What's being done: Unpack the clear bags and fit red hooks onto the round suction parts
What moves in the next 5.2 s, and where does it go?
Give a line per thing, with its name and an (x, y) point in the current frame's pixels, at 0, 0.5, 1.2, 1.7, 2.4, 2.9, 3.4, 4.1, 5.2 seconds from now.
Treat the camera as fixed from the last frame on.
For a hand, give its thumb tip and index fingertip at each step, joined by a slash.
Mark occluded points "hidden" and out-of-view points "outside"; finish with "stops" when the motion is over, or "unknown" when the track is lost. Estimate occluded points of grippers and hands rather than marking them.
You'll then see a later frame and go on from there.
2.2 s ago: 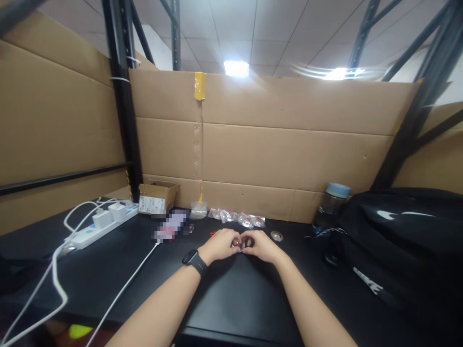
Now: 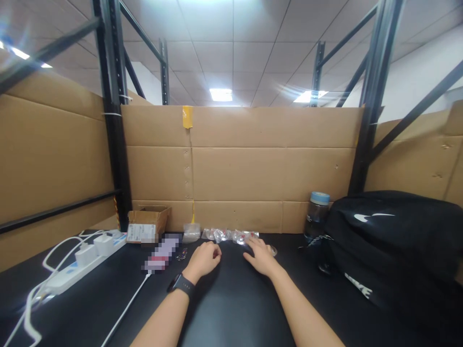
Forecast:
clear plastic bag: (250, 236) (245, 244) (243, 256) (246, 244) (236, 244) (236, 244) (250, 230) (270, 234) (211, 225)
left hand: (216, 257)/(220, 257) (223, 257)/(227, 254) (235, 265)/(239, 265) (229, 260)/(239, 254) (228, 248)/(235, 239) (230, 246)/(234, 240) (201, 236)/(200, 225) (177, 244)/(165, 238) (209, 235)/(212, 234)
right hand: (247, 254)/(244, 242) (246, 257)/(241, 243) (243, 241)/(244, 247) (252, 230)/(251, 235) (242, 241)/(249, 228) (242, 244)/(242, 240) (256, 237)/(256, 230) (267, 243)/(267, 232) (239, 257)/(232, 240)

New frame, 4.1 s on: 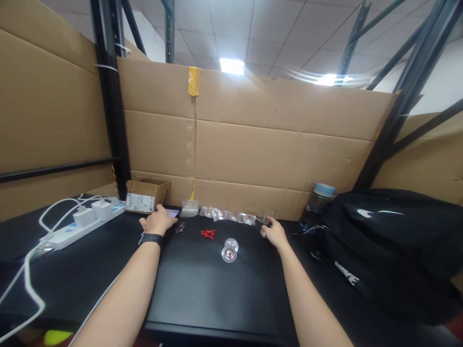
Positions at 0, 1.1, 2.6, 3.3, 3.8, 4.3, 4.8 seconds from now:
clear plastic bag: (268, 219) (211, 204) (190, 206) stops
round clear suction part: (231, 246) (231, 246) (226, 244) (231, 229) (260, 225) (263, 231) (265, 232)
left hand: (175, 218)/(163, 211) (207, 213)/(210, 213) (219, 228)/(224, 228) (231, 228)/(230, 229) (211, 226)/(210, 226) (211, 228)/(212, 229) (212, 233)/(212, 233)
right hand: (263, 227)/(264, 217) (235, 236)/(230, 220) (228, 244)/(227, 243) (232, 228)/(234, 228) (253, 228)/(255, 223) (261, 231)/(262, 230) (265, 231)/(266, 235)

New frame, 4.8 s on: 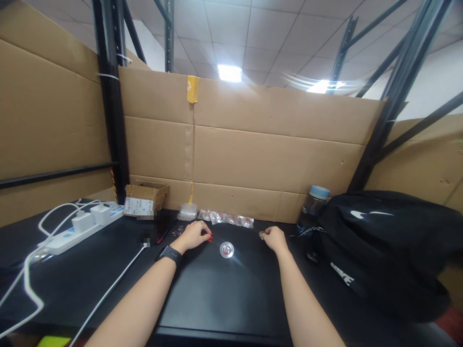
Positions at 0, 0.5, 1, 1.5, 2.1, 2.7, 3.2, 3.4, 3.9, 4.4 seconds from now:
round clear suction part: (227, 250) (227, 250) (227, 250) (227, 249) (230, 233) (244, 226) (264, 234) stops
clear plastic bag: (245, 222) (245, 222) (245, 222) (245, 222) (245, 222) (245, 222) (245, 222) (245, 222) (245, 221) (246, 232)
left hand: (210, 236)/(210, 236) (208, 231)/(207, 233) (201, 237)/(198, 236) (214, 234)/(213, 236) (228, 238)/(229, 239) (213, 225)/(212, 228) (204, 235)/(202, 237) (207, 232)/(205, 235) (225, 240)/(225, 243) (227, 241)/(226, 245)
right hand: (263, 234)/(264, 237) (263, 234)/(264, 237) (263, 233)/(263, 234) (228, 256)/(225, 244) (229, 235)/(228, 228) (240, 234)/(239, 222) (264, 236)/(265, 235) (263, 236)/(264, 234) (242, 234)/(241, 223) (246, 237)/(244, 228)

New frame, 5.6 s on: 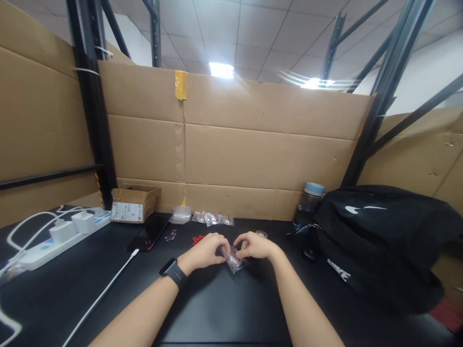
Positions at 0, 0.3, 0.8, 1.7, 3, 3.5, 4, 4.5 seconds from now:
clear plastic bag: (234, 259) (229, 247) (236, 244) (243, 236) (230, 237) (224, 225) (226, 234) (227, 225)
left hand: (224, 262)/(229, 255) (220, 245)/(219, 246) (223, 257)/(228, 256) (227, 260)/(235, 252) (227, 237)/(231, 229) (223, 230)/(224, 218) (223, 234)/(227, 226) (227, 240)/(235, 234)
right hand: (236, 259)/(234, 249) (234, 255)/(232, 238) (237, 230)/(236, 230) (247, 221)/(245, 221) (237, 222)/(240, 214) (235, 223)/(239, 215) (229, 234)/(226, 228) (231, 234)/(231, 213)

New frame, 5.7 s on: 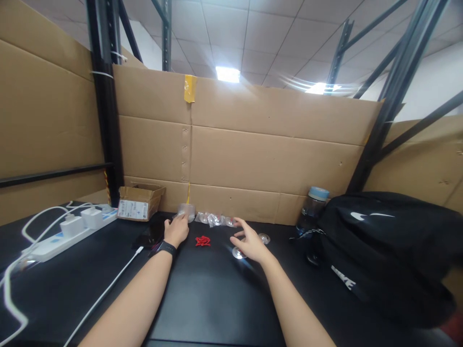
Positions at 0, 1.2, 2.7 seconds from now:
round clear suction part: (239, 252) (231, 234) (264, 237)
left hand: (184, 225)/(192, 217) (230, 238)/(231, 235) (233, 255)/(242, 247)
right hand: (234, 240)/(233, 221) (232, 240)/(234, 225) (264, 238)/(264, 236)

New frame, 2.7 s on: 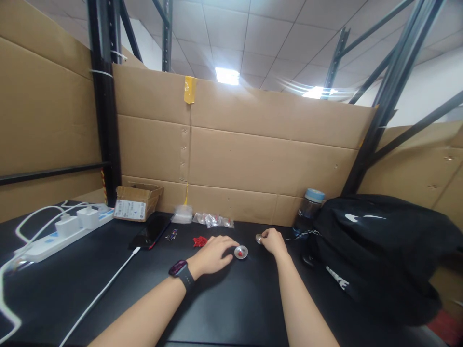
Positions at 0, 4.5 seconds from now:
left hand: (230, 256)/(239, 248) (249, 239)/(257, 239)
right hand: (261, 239)/(261, 237) (233, 239)/(233, 229)

